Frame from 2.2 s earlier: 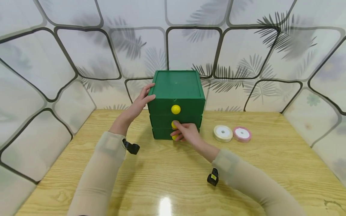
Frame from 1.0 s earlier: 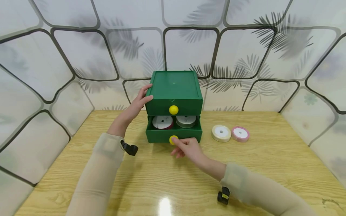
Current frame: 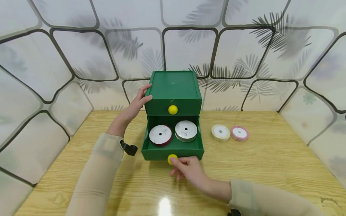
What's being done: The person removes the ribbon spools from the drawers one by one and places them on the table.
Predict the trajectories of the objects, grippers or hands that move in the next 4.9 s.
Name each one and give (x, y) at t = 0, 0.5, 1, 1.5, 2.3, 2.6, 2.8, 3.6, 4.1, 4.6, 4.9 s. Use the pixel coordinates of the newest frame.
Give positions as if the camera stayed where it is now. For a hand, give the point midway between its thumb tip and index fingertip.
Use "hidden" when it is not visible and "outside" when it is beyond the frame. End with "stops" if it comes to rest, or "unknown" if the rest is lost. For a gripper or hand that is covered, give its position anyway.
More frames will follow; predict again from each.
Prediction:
right hand: (169, 164) (171, 166) (176, 157) (177, 134) (164, 131) (159, 133) stops

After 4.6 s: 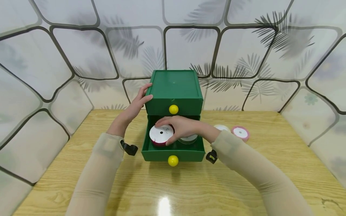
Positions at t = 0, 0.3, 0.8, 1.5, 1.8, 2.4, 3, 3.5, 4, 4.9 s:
red ribbon spool: (162, 134) (163, 134) (171, 133) (206, 124) (224, 125) (251, 127) (260, 130) (259, 134) stops
right hand: (160, 135) (162, 135) (170, 134) (204, 125) (221, 126) (248, 127) (256, 131) (254, 134) (255, 133) (234, 126)

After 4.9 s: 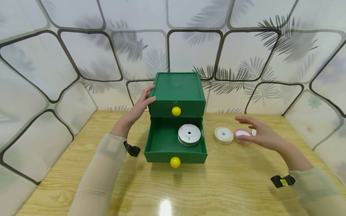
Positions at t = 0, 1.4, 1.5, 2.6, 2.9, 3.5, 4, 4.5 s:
pale gold ribbon spool with white face: (189, 134) (189, 134) (189, 134) (188, 135) (186, 136) (186, 136) (190, 132) (202, 129)
right hand: (236, 128) (190, 133) (190, 133) (186, 137) (184, 138) (182, 138) (185, 135) (197, 131)

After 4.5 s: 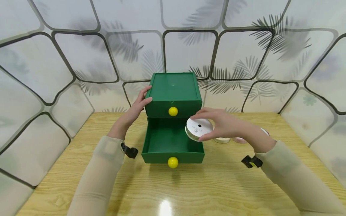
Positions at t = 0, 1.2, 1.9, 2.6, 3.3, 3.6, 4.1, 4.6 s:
pale gold ribbon spool with white face: (199, 128) (252, 131) (251, 141) (233, 150) (226, 152) stops
right hand: (194, 131) (247, 132) (247, 141) (229, 151) (222, 154) (225, 151) (226, 149) (204, 169)

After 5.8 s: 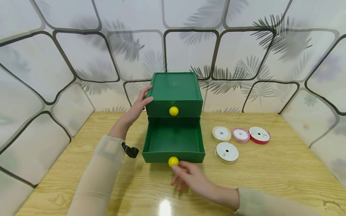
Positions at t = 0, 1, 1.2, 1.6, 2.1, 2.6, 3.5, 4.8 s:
green middle drawer with yellow knob: (174, 154) (174, 140) (175, 136) (174, 130) (174, 124) stops
right hand: (171, 168) (171, 149) (172, 144) (172, 137) (172, 130) (172, 129) (171, 142) (171, 149)

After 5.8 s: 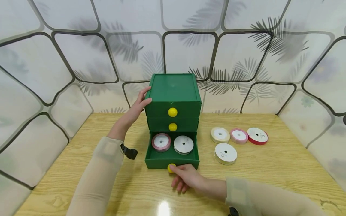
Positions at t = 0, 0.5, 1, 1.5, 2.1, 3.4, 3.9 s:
right hand: (169, 171) (169, 176) (176, 170) (175, 145) (163, 146) (159, 148) (161, 148)

